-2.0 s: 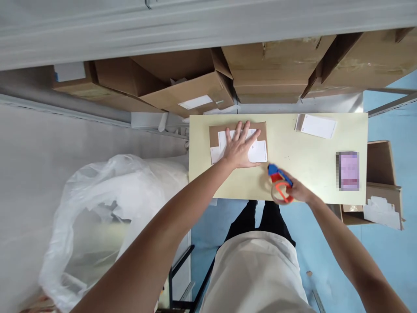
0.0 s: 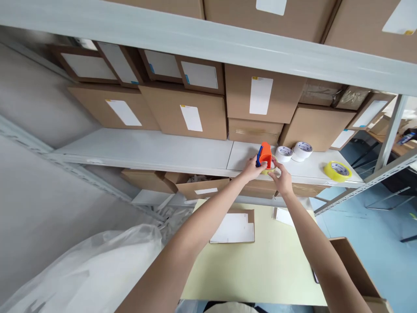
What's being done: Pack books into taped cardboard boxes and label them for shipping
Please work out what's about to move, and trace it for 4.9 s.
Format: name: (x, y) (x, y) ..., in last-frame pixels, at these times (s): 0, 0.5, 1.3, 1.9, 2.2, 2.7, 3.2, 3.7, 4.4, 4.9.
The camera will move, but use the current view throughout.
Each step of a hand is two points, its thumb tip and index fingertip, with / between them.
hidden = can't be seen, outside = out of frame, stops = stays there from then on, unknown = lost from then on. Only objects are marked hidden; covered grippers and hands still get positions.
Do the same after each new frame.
small taped cardboard box: (233, 226) (233, 226) (240, 231) (251, 242) (251, 241) (251, 238) (251, 238) (252, 237) (249, 239) (249, 239)
right hand: (269, 171)/(272, 163) (272, 176)/(281, 163) (259, 244)/(257, 241) (269, 245)/(271, 237) (263, 259)/(264, 239) (262, 255)/(263, 237) (265, 257)/(263, 239) (274, 250)/(272, 236) (286, 223)/(283, 215) (289, 231)/(284, 225)

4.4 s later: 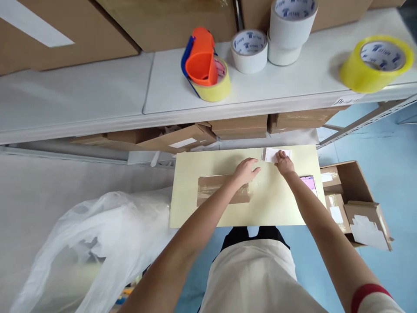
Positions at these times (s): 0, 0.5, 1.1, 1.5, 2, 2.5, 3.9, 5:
white shipping label: (278, 156) (277, 159) (268, 158) (261, 161) (261, 163) (260, 159) (228, 264) (180, 311)
left hand: (259, 168)/(258, 162) (260, 167)/(259, 161) (260, 156)/(261, 155) (260, 156)/(262, 142) (272, 158)/(270, 166) (268, 151)/(268, 154) (204, 277)/(214, 252) outside
right hand: (276, 164)/(274, 155) (278, 171)/(273, 166) (276, 168)/(278, 153) (269, 164)/(268, 166) (273, 163)/(271, 166) (277, 164)/(275, 162) (221, 261)/(209, 254) outside

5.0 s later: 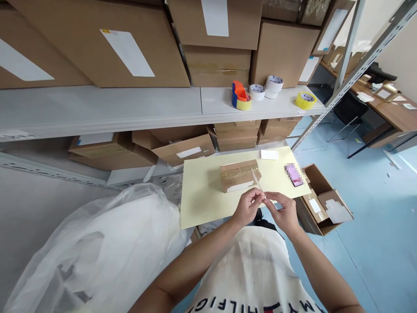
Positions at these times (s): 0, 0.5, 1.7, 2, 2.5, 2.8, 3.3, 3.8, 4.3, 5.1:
white shipping label: (257, 181) (258, 180) (353, 186) (348, 176) (251, 164) (228, 153) (224, 166) (229, 167) (243, 180) (240, 173)
label backing paper: hidden hidden (344, 173) (338, 161) (225, 167) (171, 158) hidden hidden hidden hidden
left hand: (264, 194)/(263, 202) (265, 193)/(264, 199) (340, 166)/(335, 167) (333, 153)/(326, 157) (211, 161)/(210, 166) (150, 158)/(151, 159) (171, 148)/(168, 145) (217, 172)/(218, 175) (231, 180)/(232, 186) (230, 177)/(223, 172)
right hand: (264, 199)/(261, 199) (267, 196)/(263, 197) (365, 189)/(364, 194) (364, 179)/(360, 185) (263, 158)/(266, 163) (238, 156)/(242, 161) (229, 163)/(233, 170) (236, 172)/(234, 166) (251, 173)/(252, 178) (247, 168)/(247, 170)

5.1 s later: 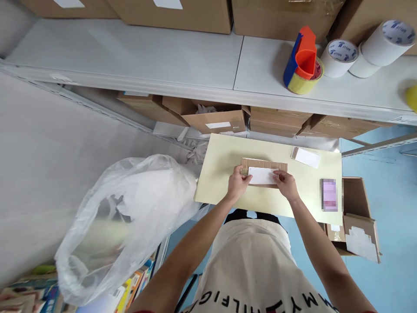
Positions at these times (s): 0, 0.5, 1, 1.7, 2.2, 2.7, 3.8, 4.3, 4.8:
small taped cardboard box: (264, 172) (264, 172) (264, 172) (264, 172) (262, 174) (268, 191) outside (389, 213) hidden
white shipping label: (263, 176) (263, 178) (262, 177) (262, 179) (262, 176) (267, 195) outside (390, 213) hidden
left hand: (250, 176)/(245, 166) (249, 179)/(239, 166) (256, 189)/(257, 168) (252, 189)/(254, 180) (245, 177)/(234, 162) (257, 189)/(250, 173) outside (319, 232)/(315, 218) (241, 236)/(240, 225)
right hand: (274, 175)/(272, 174) (275, 180)/(274, 177) (268, 187)/(271, 170) (278, 192)/(274, 181) (281, 183)/(288, 170) (283, 199)/(292, 194) outside (365, 234)/(368, 221) (264, 224)/(258, 209)

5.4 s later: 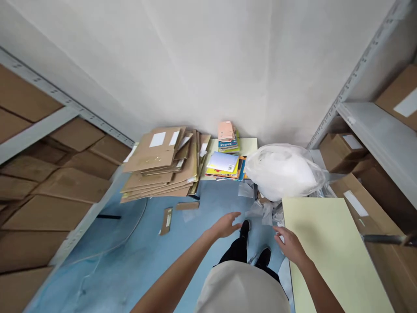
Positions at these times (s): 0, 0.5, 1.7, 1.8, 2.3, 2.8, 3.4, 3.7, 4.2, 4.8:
paperback book with illustrated front and pale blue back: (222, 162) (222, 162) (219, 169) (217, 166) (241, 162) (311, 216) (359, 254) (357, 242) (357, 248) (377, 254)
left hand: (243, 225)/(243, 215) (201, 189)/(203, 183) (206, 169)/(207, 167) (205, 166)/(206, 164) (222, 159)/(232, 155) (298, 207)/(305, 198) (333, 233)/(329, 230) (332, 221)/(325, 223) (336, 219)/(331, 222) (351, 238)/(345, 234)
right hand: (276, 235)/(271, 228) (223, 194)/(221, 190) (224, 170)/(227, 169) (222, 167)/(225, 165) (234, 183)/(226, 174) (329, 230)/(340, 224) (380, 278)/(379, 276) (393, 270)/(391, 271) (414, 287)/(410, 275) outside

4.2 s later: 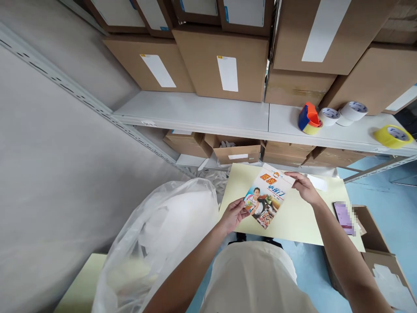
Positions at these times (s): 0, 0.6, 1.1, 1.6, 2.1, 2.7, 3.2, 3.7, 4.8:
paperback book with illustrated front and pale blue back: (268, 196) (278, 186) (282, 184) (280, 198) (279, 194) (268, 192) (242, 193) (239, 185) (238, 179)
left hand: (246, 202)/(248, 201) (261, 201)/(258, 199) (261, 199)/(260, 199) (256, 201)/(259, 202) (260, 191)/(260, 191) (255, 192)/(253, 192) (240, 202)/(237, 195) (237, 203)/(232, 194) (237, 198)/(233, 188)
right hand: (289, 181)/(283, 176) (284, 168)/(280, 166) (295, 171)/(292, 167) (296, 177)/(290, 173) (276, 172)/(273, 171) (279, 199)/(275, 190) (250, 199)/(252, 197) (246, 205)/(249, 196) (254, 204)/(257, 198)

